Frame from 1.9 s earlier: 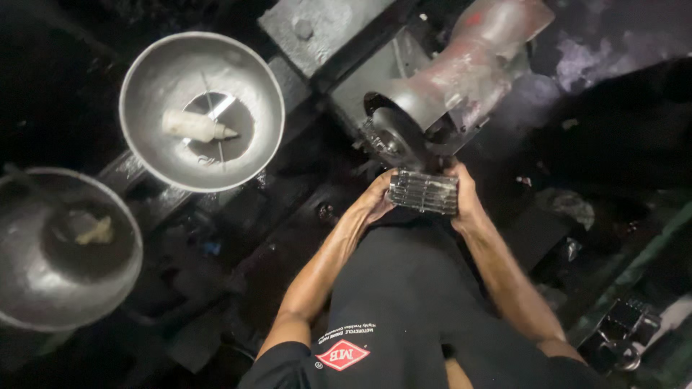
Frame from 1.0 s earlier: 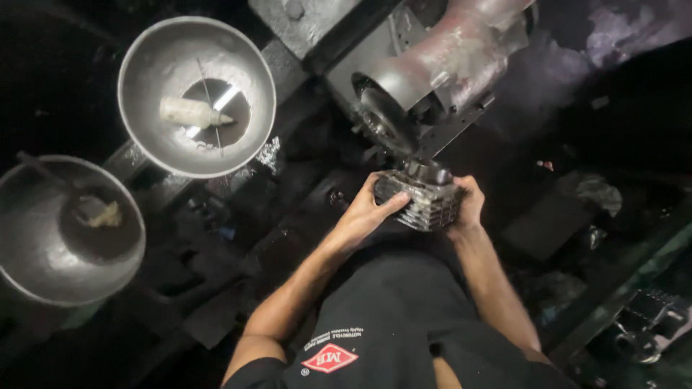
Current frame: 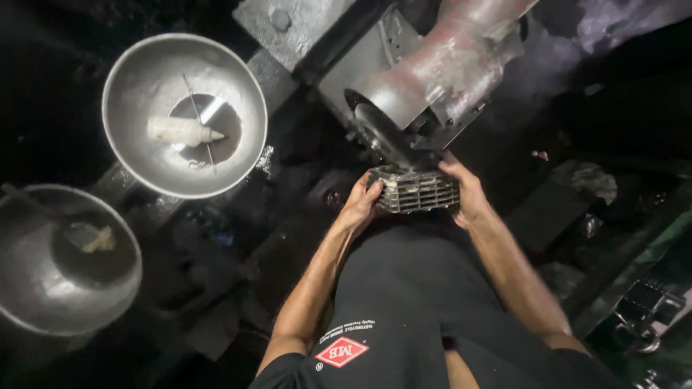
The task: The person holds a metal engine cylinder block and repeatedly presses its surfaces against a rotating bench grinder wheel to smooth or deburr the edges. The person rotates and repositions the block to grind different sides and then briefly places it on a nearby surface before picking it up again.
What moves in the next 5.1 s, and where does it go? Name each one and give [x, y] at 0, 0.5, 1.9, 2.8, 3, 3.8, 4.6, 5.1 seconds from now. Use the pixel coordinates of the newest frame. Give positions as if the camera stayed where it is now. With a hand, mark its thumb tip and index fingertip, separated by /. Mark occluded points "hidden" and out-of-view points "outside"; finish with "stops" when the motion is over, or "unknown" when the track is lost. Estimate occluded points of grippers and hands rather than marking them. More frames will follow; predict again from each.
finned metal engine cylinder block: [417, 188] [402, 180] [424, 198] [420, 183] [415, 181] [427, 197] [416, 179] [435, 224]
left hand: [381, 182]/[390, 171] [363, 169]/[392, 162] [400, 191]/[402, 177] [395, 176]/[400, 156] [395, 164]/[404, 151] [397, 183]/[422, 193] [384, 167]/[422, 165] [404, 208]/[417, 190]
right hand: [445, 162]/[427, 147] [413, 183]/[429, 141] [463, 183]/[432, 174] [450, 165]/[431, 159] [442, 159]/[433, 151] [463, 179]/[442, 180] [446, 155]/[436, 161] [473, 195]/[432, 188]

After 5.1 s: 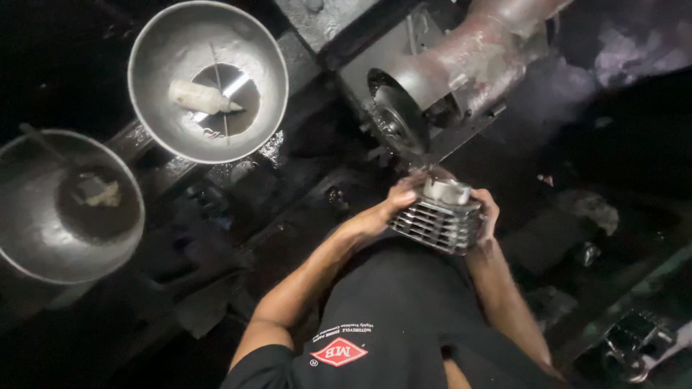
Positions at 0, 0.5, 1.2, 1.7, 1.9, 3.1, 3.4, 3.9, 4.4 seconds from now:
finned metal engine cylinder block: [438, 216] [446, 177] [407, 195] [419, 187] [425, 211] [479, 227] [406, 192] [428, 198] [421, 193]
left hand: [409, 196]/[423, 182] [417, 167]/[425, 163] [377, 191]/[394, 171] [399, 181]/[395, 162] [387, 179]/[426, 186] [434, 228]/[440, 188] [415, 201]/[383, 171] [390, 168]/[417, 175] [428, 207]/[392, 163]
right hand: [479, 191]/[439, 180] [484, 157]/[452, 144] [446, 181]/[424, 165] [458, 174]/[442, 162] [500, 189]/[475, 166] [523, 197]/[474, 180] [439, 170]/[419, 165] [499, 185]/[472, 171] [445, 172]/[429, 159]

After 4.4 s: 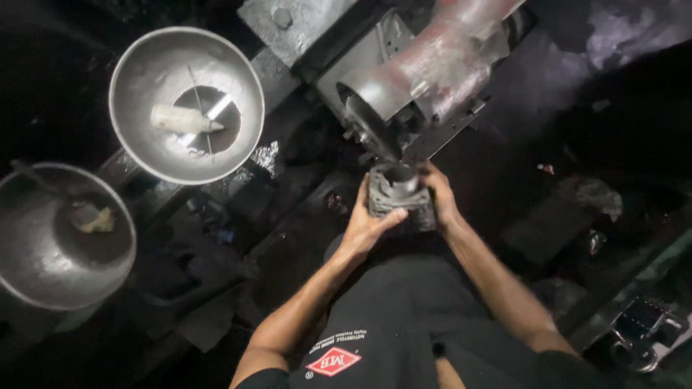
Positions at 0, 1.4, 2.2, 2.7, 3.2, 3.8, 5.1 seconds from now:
finned metal engine cylinder block: [400, 198] [408, 191] [432, 177] [384, 172] [427, 181] [404, 206] [434, 194]
left hand: [405, 213]/[371, 171] [388, 201]/[381, 167] [398, 188]/[420, 170] [360, 180]/[371, 170] [397, 187]/[408, 165] [379, 211]/[372, 176] [416, 198]/[412, 168]
right hand: [423, 175]/[407, 163] [439, 168]/[423, 167] [455, 175]/[448, 159] [419, 160]/[402, 160] [460, 177]/[438, 166] [439, 185]/[414, 181] [475, 191]/[455, 169]

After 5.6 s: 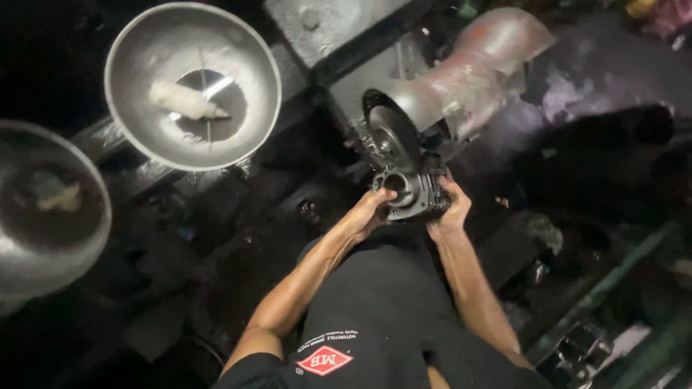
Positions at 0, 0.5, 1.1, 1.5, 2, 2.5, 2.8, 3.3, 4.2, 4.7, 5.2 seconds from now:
finned metal engine cylinder block: [413, 191] [420, 213] [423, 194] [402, 195] [434, 195] [405, 194] [433, 197] [426, 237] [407, 210] stops
left hand: [393, 196]/[403, 192] [404, 221]/[402, 175] [408, 200]/[414, 191] [389, 205]/[395, 191] [399, 198]/[408, 185] [381, 184]/[398, 184] [398, 189]/[407, 189] [398, 251]/[411, 195] [388, 210]/[384, 180] [391, 210]/[383, 178] [397, 208]/[389, 174]
right hand: [445, 179]/[432, 162] [458, 200]/[430, 196] [458, 189]/[438, 181] [436, 188]/[415, 181] [485, 184]/[451, 170] [450, 162]/[422, 155] [485, 185]/[453, 168] [469, 213]/[438, 210] [437, 182]/[418, 184] [440, 186]/[421, 185] [440, 187]/[420, 187]

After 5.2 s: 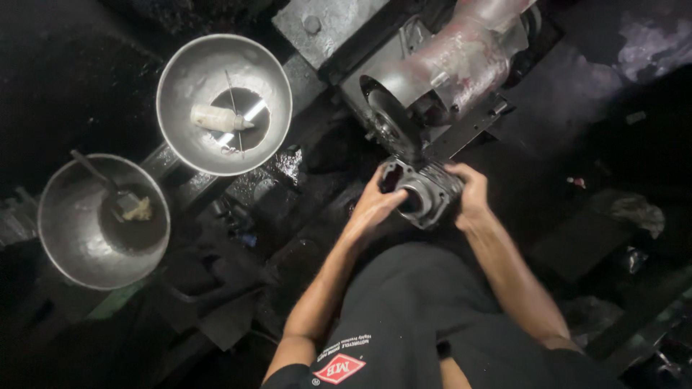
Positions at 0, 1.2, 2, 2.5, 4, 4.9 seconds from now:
finned metal engine cylinder block: [422, 191] [570, 244] [401, 192] [493, 199] [425, 193] [442, 198]
left hand: [407, 190]/[399, 158] [532, 182]/[554, 203] [382, 220]/[370, 180] [469, 208]/[467, 168] [406, 189]/[397, 162] [403, 183]/[427, 179]
right hand: [453, 164]/[433, 166] [564, 286]/[667, 256] [439, 202]/[413, 178] [520, 223]/[504, 182] [435, 205]/[427, 173] [491, 190]/[468, 185]

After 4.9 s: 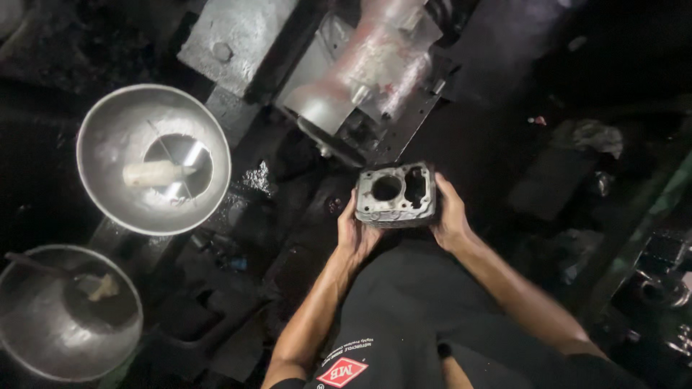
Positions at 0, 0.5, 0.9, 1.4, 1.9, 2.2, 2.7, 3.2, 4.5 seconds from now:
finned metal engine cylinder block: [396, 194] [358, 194] [422, 183] [417, 188] [358, 193] [348, 206] [369, 198] [347, 205] [631, 158]
left hand: [354, 191]/[377, 179] [318, 208]/[322, 189] [382, 183]/[381, 163] [397, 187]/[411, 166] [355, 195]/[357, 182] [338, 217]/[328, 195] [357, 200]/[345, 176] [340, 214]/[320, 195] [641, 149]/[621, 128]
right hand: [440, 176]/[418, 176] [387, 159]/[365, 167] [458, 157]/[429, 154] [422, 187]/[442, 149] [368, 178]/[382, 144] [369, 184]/[360, 175] [387, 159]/[384, 147] [364, 175]/[359, 162] [678, 164]/[640, 146]

